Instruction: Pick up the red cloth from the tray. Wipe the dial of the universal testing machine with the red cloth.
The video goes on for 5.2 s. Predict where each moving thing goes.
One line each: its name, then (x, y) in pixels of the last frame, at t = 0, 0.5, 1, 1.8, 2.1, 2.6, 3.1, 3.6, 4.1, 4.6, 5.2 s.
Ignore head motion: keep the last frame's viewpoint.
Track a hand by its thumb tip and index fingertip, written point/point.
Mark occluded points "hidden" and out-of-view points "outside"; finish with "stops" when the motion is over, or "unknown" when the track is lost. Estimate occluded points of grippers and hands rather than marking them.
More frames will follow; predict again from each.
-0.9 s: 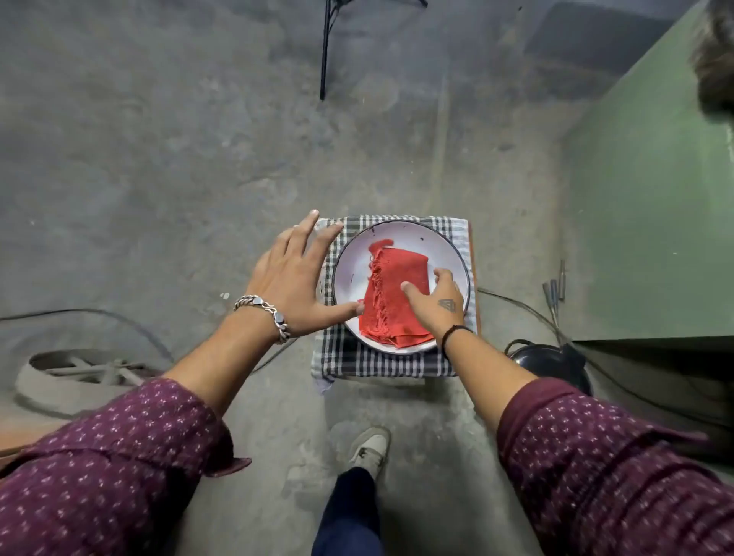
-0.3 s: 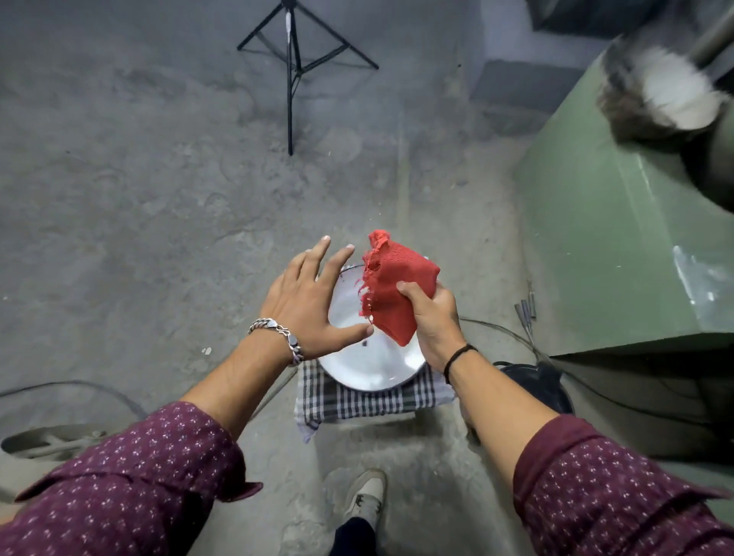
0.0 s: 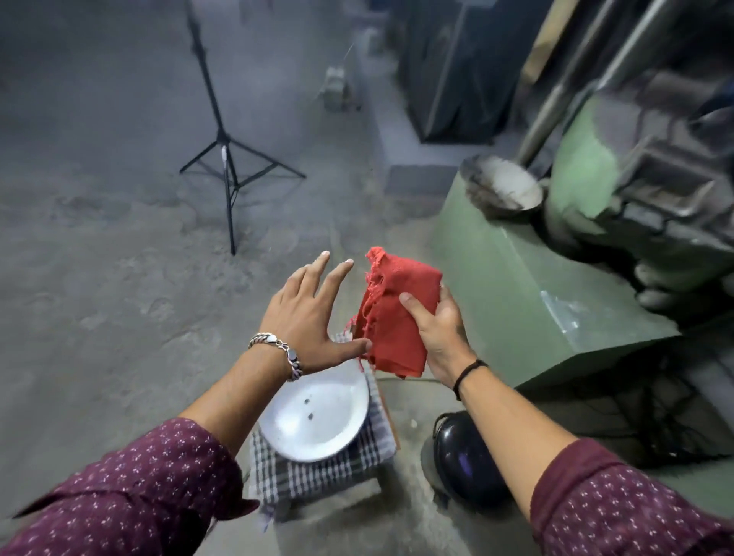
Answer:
red cloth: (399, 313) outside hidden hidden hidden hidden hidden hidden hidden hidden hidden
left hand: (380, 343)/(355, 253) outside unknown
right hand: (405, 299)/(414, 287) outside unknown

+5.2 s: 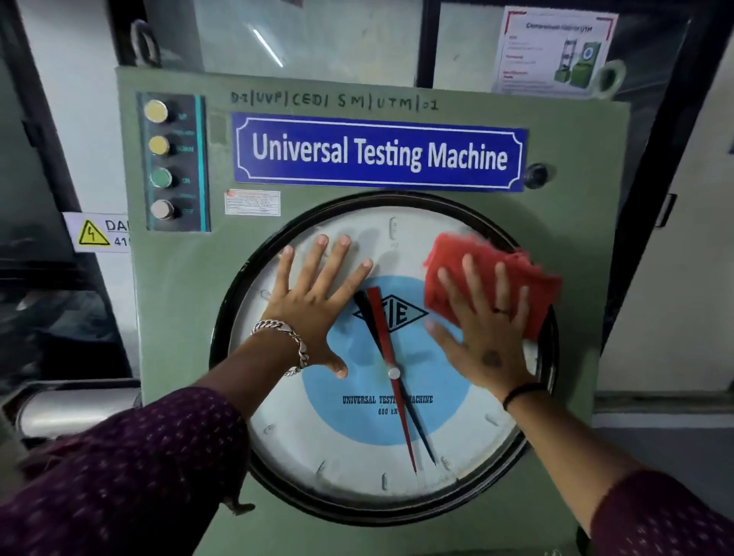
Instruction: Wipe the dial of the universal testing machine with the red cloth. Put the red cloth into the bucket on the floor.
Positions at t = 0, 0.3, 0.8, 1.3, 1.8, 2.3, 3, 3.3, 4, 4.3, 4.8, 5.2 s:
red cloth: (490, 285) (467, 331) (486, 337) (451, 307) (460, 292) (427, 308) outside outside hidden hidden outside outside
left hand: (341, 383)/(359, 261) (340, 381)/(358, 260) (340, 383)/(361, 262) (340, 385)/(360, 262) (344, 384)/(360, 258) (321, 414)/(312, 280) outside unknown
right hand: (423, 313)/(443, 263) (421, 382)/(424, 329) (430, 363)/(451, 312) (404, 357)/(410, 301) (426, 339)/(416, 288) (445, 320)/(403, 278) outside outside unknown

